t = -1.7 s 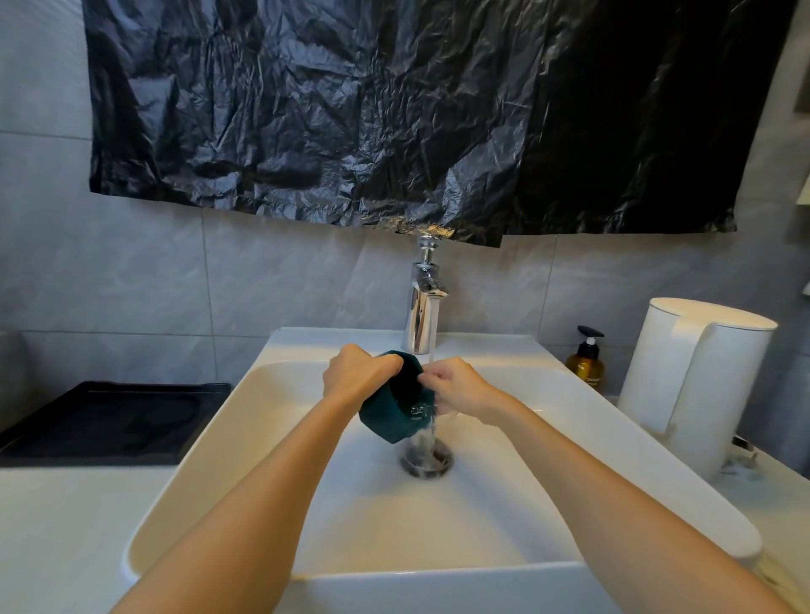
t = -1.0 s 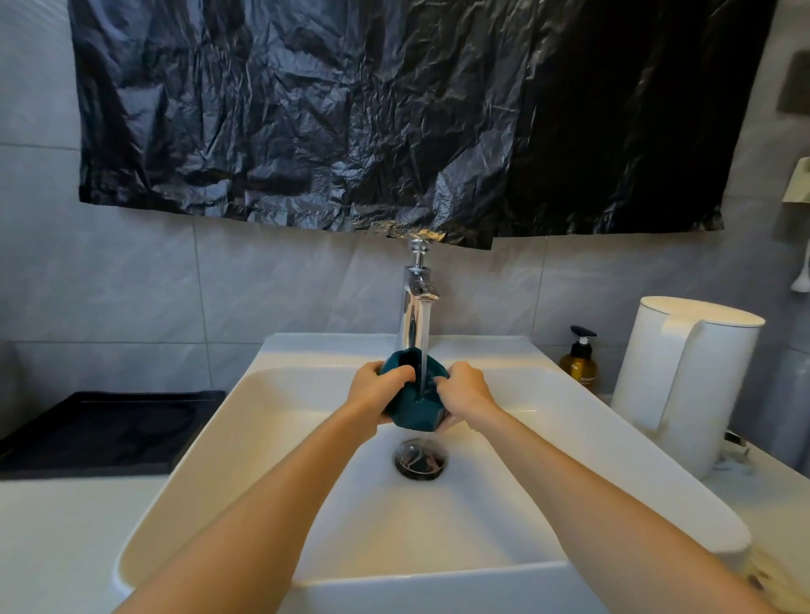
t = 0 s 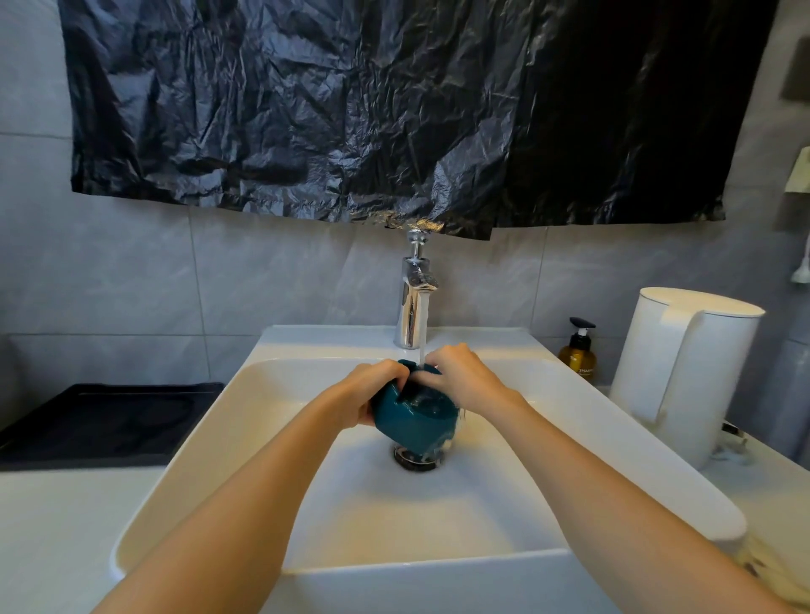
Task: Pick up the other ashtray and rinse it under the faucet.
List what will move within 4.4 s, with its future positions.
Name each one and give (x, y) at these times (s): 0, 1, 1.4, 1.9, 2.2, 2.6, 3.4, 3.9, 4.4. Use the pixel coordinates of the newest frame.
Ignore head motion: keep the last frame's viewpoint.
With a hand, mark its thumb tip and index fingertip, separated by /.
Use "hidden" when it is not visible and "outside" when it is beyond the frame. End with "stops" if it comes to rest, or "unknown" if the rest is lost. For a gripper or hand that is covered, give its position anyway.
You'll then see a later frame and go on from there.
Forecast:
teal faceted ashtray: (414, 409) (395, 366) (392, 367) (415, 387) (408, 373) (410, 387) (396, 393) (414, 384) (409, 375)
left hand: (404, 387)/(405, 387) (397, 342)/(377, 348) (387, 343)/(371, 351) (408, 358)/(401, 369) (402, 363)/(383, 350) (394, 364)/(394, 358) (385, 373)/(385, 371) (390, 370)/(395, 358) (380, 347)/(398, 337)
right hand: (409, 375)/(425, 387) (412, 352)/(404, 372) (412, 355)/(406, 372) (423, 364)/(423, 360) (424, 383)/(421, 368) (419, 365)/(436, 380) (409, 359)/(403, 375) (434, 369)/(431, 370) (421, 323)/(404, 357)

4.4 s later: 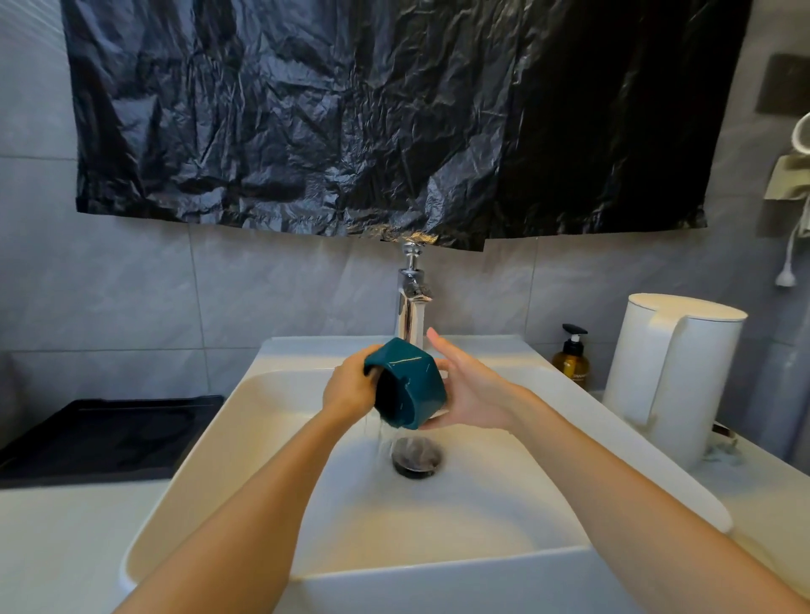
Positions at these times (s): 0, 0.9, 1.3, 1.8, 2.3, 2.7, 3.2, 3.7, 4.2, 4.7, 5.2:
teal faceted ashtray: (406, 384) (429, 383) (437, 376) (428, 374) (418, 373) (435, 371) (430, 377) (416, 374) (432, 369) (431, 370) (416, 369)
left hand: (378, 357)/(395, 347) (418, 337)/(430, 352) (430, 328)/(429, 346) (417, 324)/(429, 341) (408, 329)/(419, 342) (435, 327)/(444, 340) (428, 334)/(436, 348) (409, 328)/(428, 334) (437, 335)/(443, 348) (428, 327)/(440, 342) (410, 331)/(423, 342)
right hand: (417, 334)/(401, 366) (421, 339)/(402, 371) (432, 331)/(409, 362) (421, 329)/(398, 359) (414, 337)/(413, 335) (435, 319)/(407, 352) (421, 333)/(403, 360) (409, 334)/(406, 326) (425, 331)/(406, 360) (424, 333)/(407, 353) (419, 338)/(416, 328)

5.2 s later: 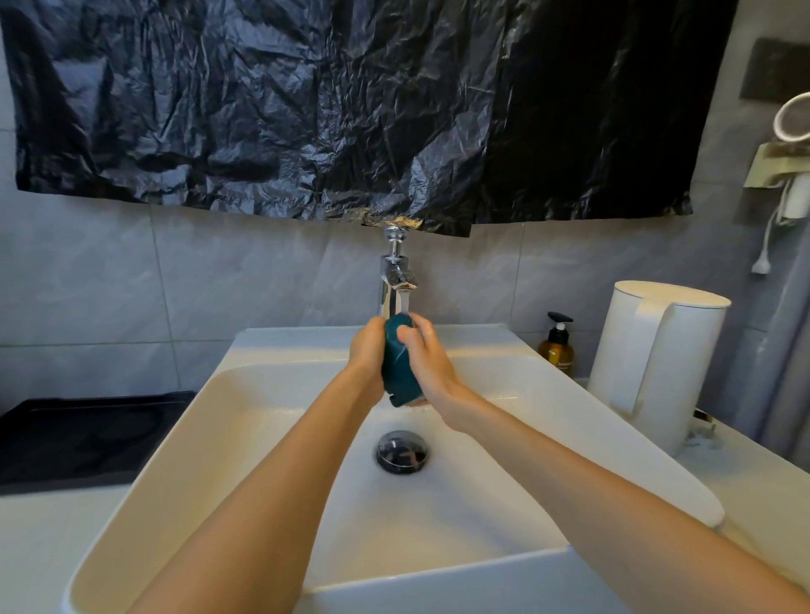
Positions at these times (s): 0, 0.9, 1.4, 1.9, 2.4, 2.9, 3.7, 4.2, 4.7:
teal faceted ashtray: (400, 361) (396, 361) (401, 361) (392, 355) (415, 362) (421, 358) (398, 349) (418, 355) (412, 359)
left hand: (394, 321)/(407, 332) (397, 304)/(411, 327) (393, 308)/(409, 327) (388, 308)/(405, 324) (416, 321)/(427, 333) (422, 317)/(429, 333) (388, 306)/(406, 322) (415, 319)/(422, 329) (414, 312)/(425, 328)
right hand: (404, 328)/(400, 317) (388, 314)/(385, 313) (392, 316)/(390, 316) (380, 322)/(381, 300) (415, 315)/(387, 346) (410, 318)/(389, 341) (394, 320)/(393, 301) (409, 316)/(386, 341) (406, 317)/(389, 339)

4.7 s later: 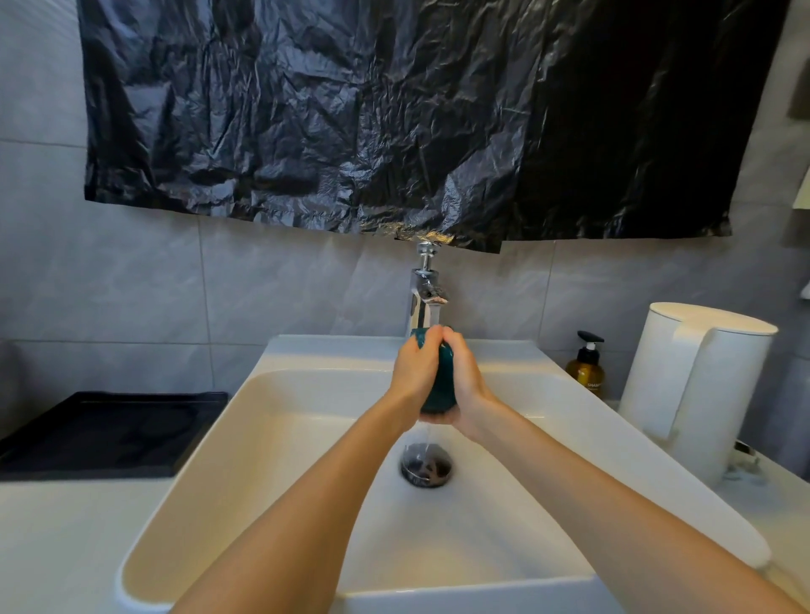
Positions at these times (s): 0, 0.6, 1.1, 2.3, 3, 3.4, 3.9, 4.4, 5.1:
teal faceted ashtray: (440, 372) (444, 361) (448, 364) (416, 371) (415, 379) (424, 369) (423, 368) (405, 360) (399, 360)
left hand: (444, 326)/(454, 342) (448, 324)/(458, 333) (445, 323)/(458, 340) (406, 331)/(421, 352) (410, 336)/(415, 351) (412, 333)/(424, 350) (412, 333)/(420, 348) (387, 335)/(399, 342) (365, 327)/(377, 344)
right hand: (436, 330)/(418, 351) (450, 315)/(417, 342) (447, 320)/(429, 332) (431, 336)/(417, 314) (429, 370)/(407, 338) (454, 346)/(439, 327) (455, 344)/(440, 329) (442, 352)/(428, 344) (434, 377)/(430, 352)

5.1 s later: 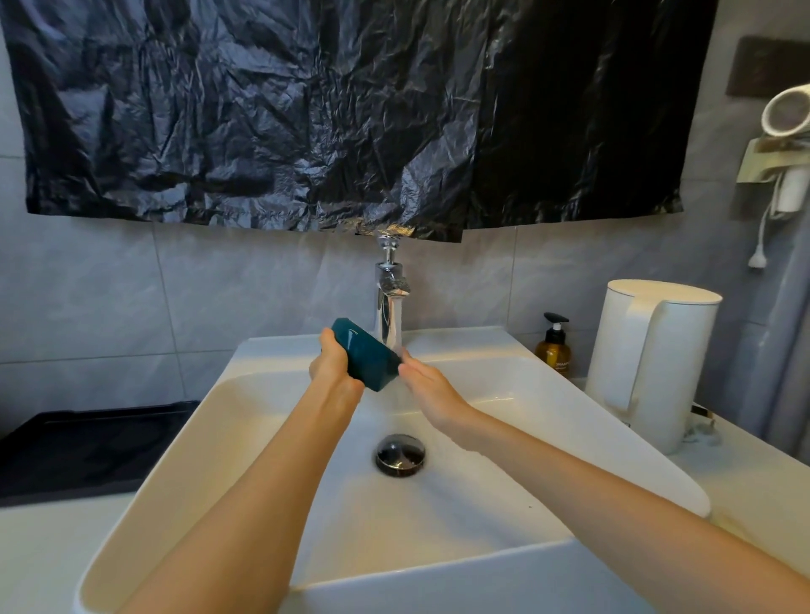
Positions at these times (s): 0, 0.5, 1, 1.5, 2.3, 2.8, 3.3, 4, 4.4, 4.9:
teal faceted ashtray: (367, 354) (383, 368) (383, 367) (377, 368) (389, 361) (414, 372) (455, 373) (445, 384) (362, 382) outside
left hand: (331, 325)/(346, 340) (365, 332)/(378, 349) (371, 334)/(383, 348) (365, 335)/(374, 349) (370, 324)/(384, 342) (406, 337)/(411, 353) (412, 333)/(423, 358) (437, 377)/(423, 384) (358, 410)/(344, 358) (21, 514)/(49, 419)
right hand: (401, 368)/(398, 345) (392, 351)/(379, 324) (396, 347)/(372, 358) (416, 362)/(416, 394) (405, 255)/(382, 241) (425, 333)/(416, 355) (448, 336)/(446, 354) (432, 351)/(441, 361) (342, 402)/(367, 365) (35, 532)/(54, 451)

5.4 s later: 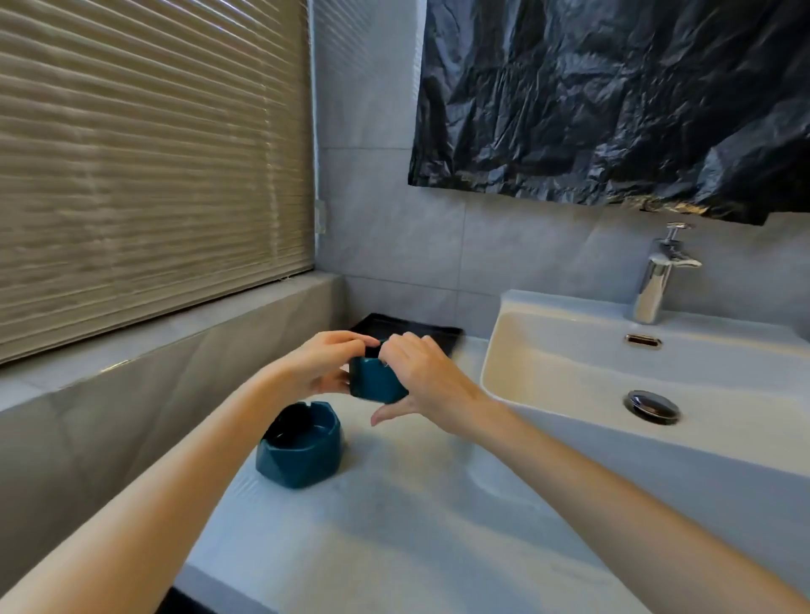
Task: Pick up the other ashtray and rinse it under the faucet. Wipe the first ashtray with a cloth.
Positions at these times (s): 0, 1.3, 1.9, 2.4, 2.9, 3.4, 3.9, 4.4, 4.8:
teal faceted ashtray: (378, 377) (393, 406) (401, 405) stops
teal faceted ashtray: (300, 444) (300, 444) (300, 444) (307, 435) (419, 306) (608, 300) (707, 323) (722, 337) (722, 363)
left hand: (364, 352)/(381, 346) (373, 392)/(392, 379) (286, 387)/(283, 375) (270, 422)/(282, 425) (402, 300)/(401, 280) (601, 310)/(606, 241) (670, 346)/(750, 280) (718, 338)/(727, 287) (722, 359)/(706, 328)
right hand: (368, 418)/(388, 364) (381, 427)/(387, 410) (334, 413)/(341, 401) (337, 424)/(343, 441) (455, 288)/(474, 301) (655, 298)/(658, 279) (738, 334)/(764, 296) (791, 325)/(776, 304) outside

